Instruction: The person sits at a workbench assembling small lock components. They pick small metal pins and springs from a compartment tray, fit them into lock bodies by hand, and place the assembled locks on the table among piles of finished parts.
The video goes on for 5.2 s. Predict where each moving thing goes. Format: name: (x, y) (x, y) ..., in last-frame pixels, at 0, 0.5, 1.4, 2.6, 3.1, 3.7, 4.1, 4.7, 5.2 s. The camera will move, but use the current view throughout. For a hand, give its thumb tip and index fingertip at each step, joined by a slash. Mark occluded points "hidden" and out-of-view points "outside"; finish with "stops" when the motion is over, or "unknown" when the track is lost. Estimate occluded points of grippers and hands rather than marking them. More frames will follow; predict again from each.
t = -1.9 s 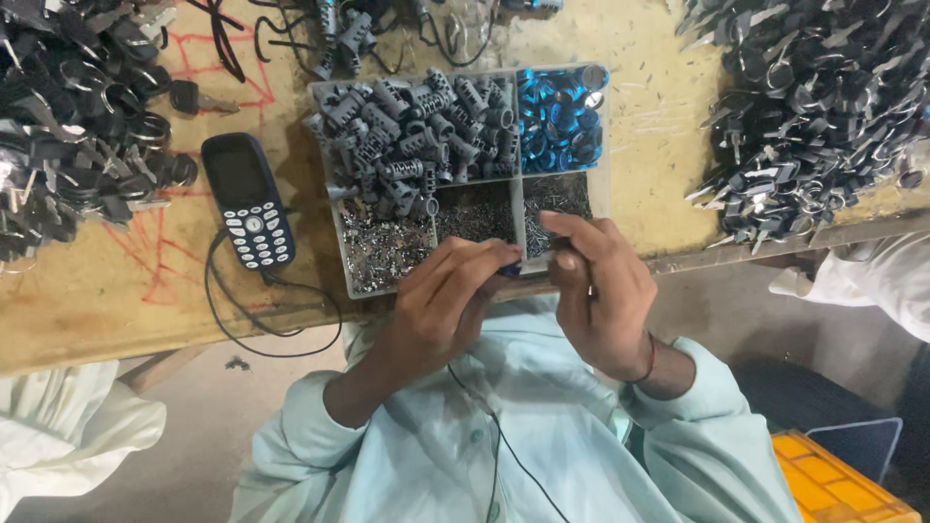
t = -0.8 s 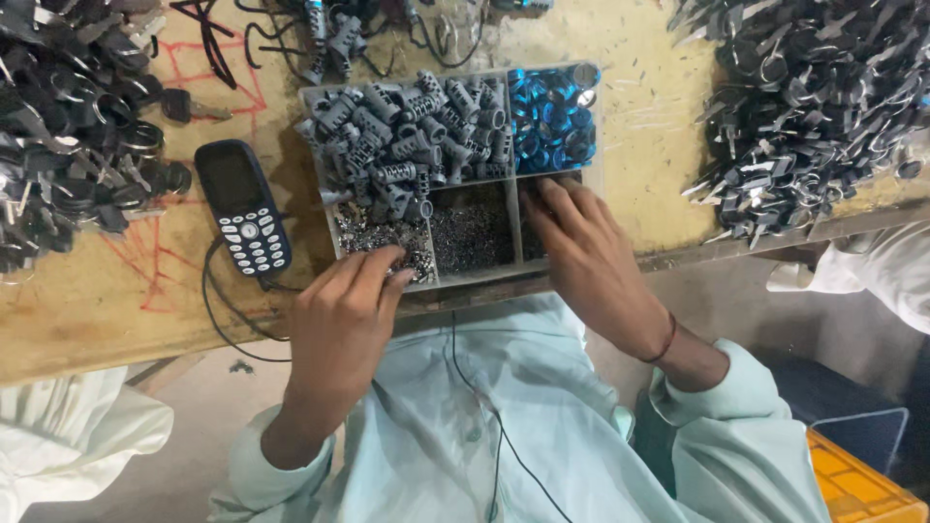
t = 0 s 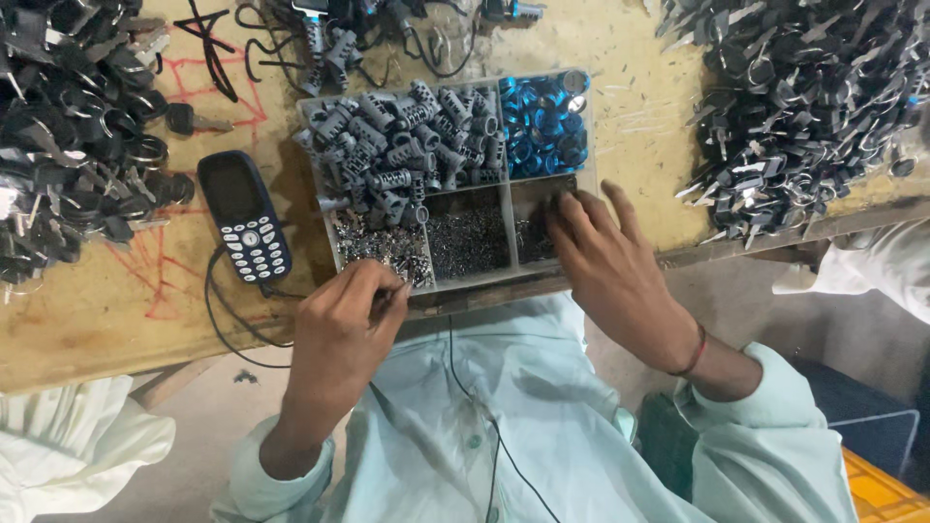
left hand: (406, 291)/(388, 291) (402, 290)/(400, 270) (417, 287)/(412, 274) (413, 286)/(407, 274) stops
right hand: (576, 253)/(552, 208) (560, 252)/(529, 199) (549, 245)/(515, 197) (584, 258)/(563, 238) (542, 256)/(539, 244) (570, 249)/(569, 235) (544, 261)/(533, 244) (538, 257)/(531, 245) (571, 246)/(564, 228)

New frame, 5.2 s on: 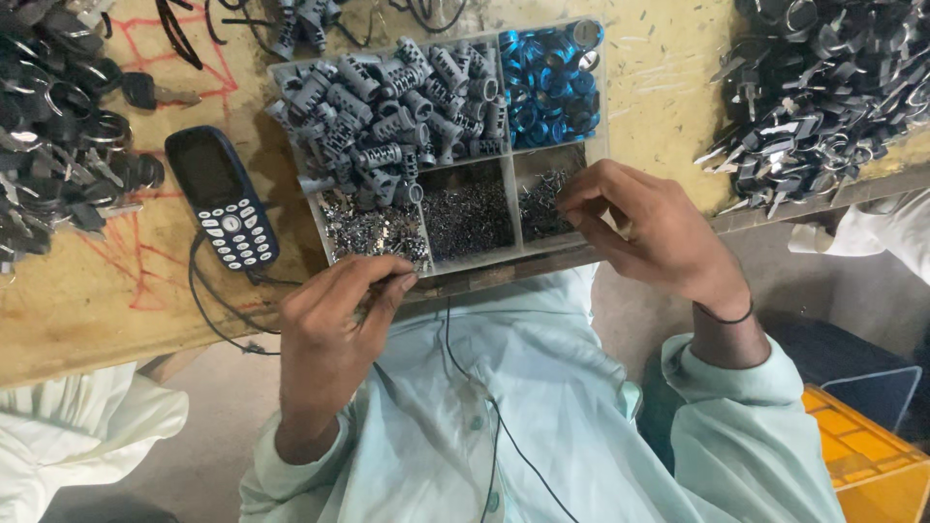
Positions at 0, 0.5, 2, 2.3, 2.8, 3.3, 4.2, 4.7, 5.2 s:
right hand: (581, 222)/(574, 202) (549, 245)/(533, 230) (544, 243)/(533, 224) (553, 234)/(550, 219) (548, 243)/(535, 224) (558, 233)/(557, 209) (553, 237)/(544, 221) (564, 221)/(561, 194) (593, 204)/(591, 201)

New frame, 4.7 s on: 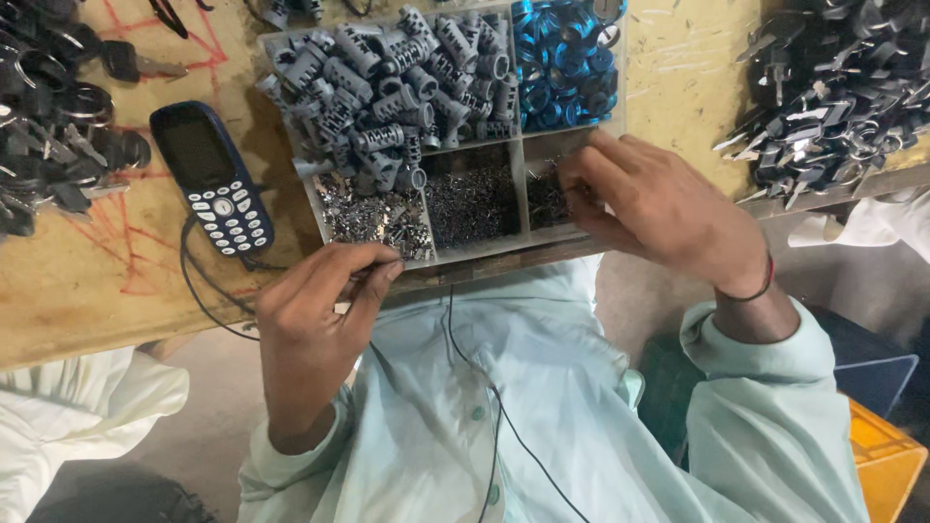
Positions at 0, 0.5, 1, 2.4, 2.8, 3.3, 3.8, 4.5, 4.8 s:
grey lock cylinder: hidden hidden hidden (449, 248) (456, 245) (456, 248) (506, 256) (504, 274) (509, 277)
left hand: (396, 265)/(386, 249) (398, 268)/(388, 253) (402, 270)/(392, 256) (440, 240)/(445, 224) (447, 243)/(450, 227) (449, 243)/(456, 230) (493, 256)/(502, 241) (490, 274)/(502, 256) (491, 277)/(507, 256)
right hand: (574, 211)/(573, 182) (606, 193)/(604, 190) (633, 203)/(621, 212) (542, 189)/(550, 176) (525, 222)/(529, 206) (515, 220)/(513, 207) (525, 253)/(516, 244) (518, 274)/(521, 248) (523, 278)/(525, 253)

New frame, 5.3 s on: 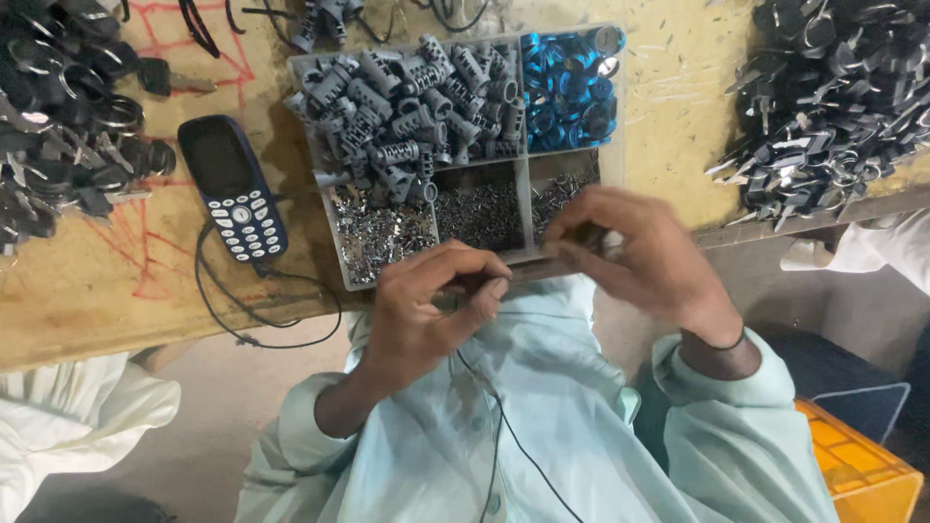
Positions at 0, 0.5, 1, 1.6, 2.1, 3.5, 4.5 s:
left hand: (497, 284)/(497, 270) (495, 273)/(492, 262) (522, 281)/(530, 269) (515, 307)/(521, 296) (499, 334)/(501, 328) (500, 286)/(490, 283) (511, 286)/(511, 272)
right hand: (545, 255)/(546, 237) (611, 214)/(613, 199) (541, 287)/(548, 272) (530, 301)/(529, 298) (445, 210)/(450, 183) (537, 281)/(511, 267) (580, 98)/(578, 75)

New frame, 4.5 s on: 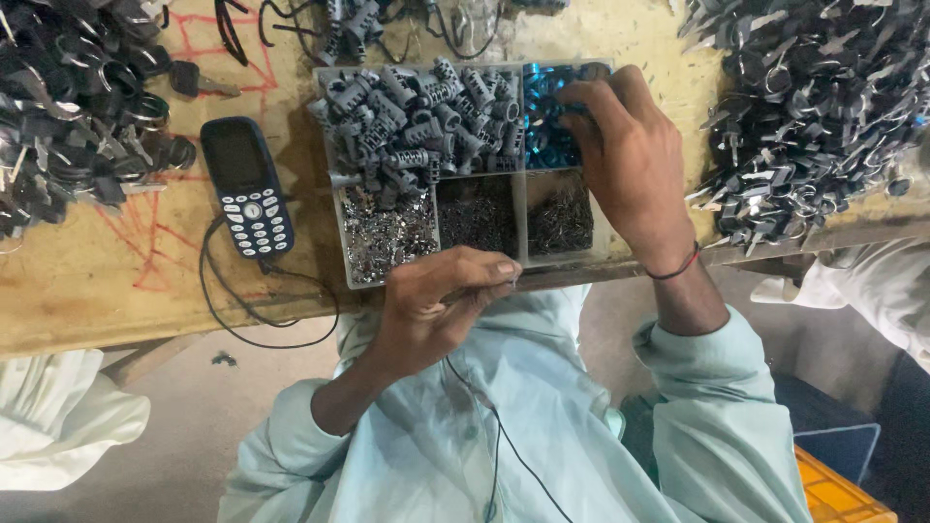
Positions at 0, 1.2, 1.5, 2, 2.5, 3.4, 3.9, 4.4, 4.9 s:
grey lock cylinder: hidden (518, 269) hidden hidden hidden hidden hidden hidden (644, 141)
blue metal lock cap: hidden (532, 271) (519, 288) (504, 283) (495, 260) (496, 267) (509, 274) (574, 218) (646, 155)
pair of black-headed keys on a ring: hidden hidden hidden hidden hidden (806, 112) (538, 277) hidden hidden
left hand: (506, 288)/(507, 274) (492, 305)/(512, 277) (503, 313)/(518, 290) (496, 285)/(511, 260) (488, 264)/(495, 238) (492, 274)/(504, 246) (474, 287)/(502, 255) (519, 310)/(526, 298) (415, 258)/(402, 255)
right hand: (572, 123)/(571, 102) (548, 278)/(530, 259) (539, 296)/(538, 253) (568, 219)/(570, 200) (606, 161)/(605, 131) (800, 119)/(783, 108) (556, 293)/(537, 246) (557, 313)/(525, 254) (624, 191)/(630, 162)

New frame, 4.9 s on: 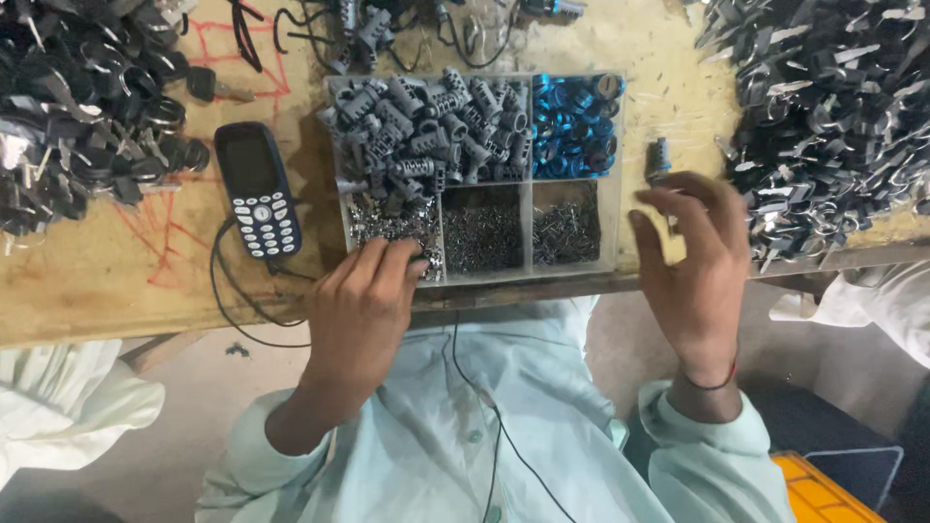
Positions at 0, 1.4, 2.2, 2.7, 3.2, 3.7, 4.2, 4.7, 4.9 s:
left hand: (420, 265)/(407, 261) (419, 271)/(432, 244) (457, 272)/(455, 260) (482, 276)/(484, 262) (504, 295)/(512, 276) (504, 303)/(510, 288) (499, 315)/(498, 297) (496, 293)/(502, 280) (504, 296)/(506, 281)
right hand: (632, 205)/(638, 177) (494, 247)/(502, 233) (493, 253)/(501, 241) (516, 272)/(513, 266) (529, 292)/(522, 289) (527, 302)/(523, 295) (524, 301)/(518, 266) (583, 241)/(581, 231) (563, 275)/(564, 260)

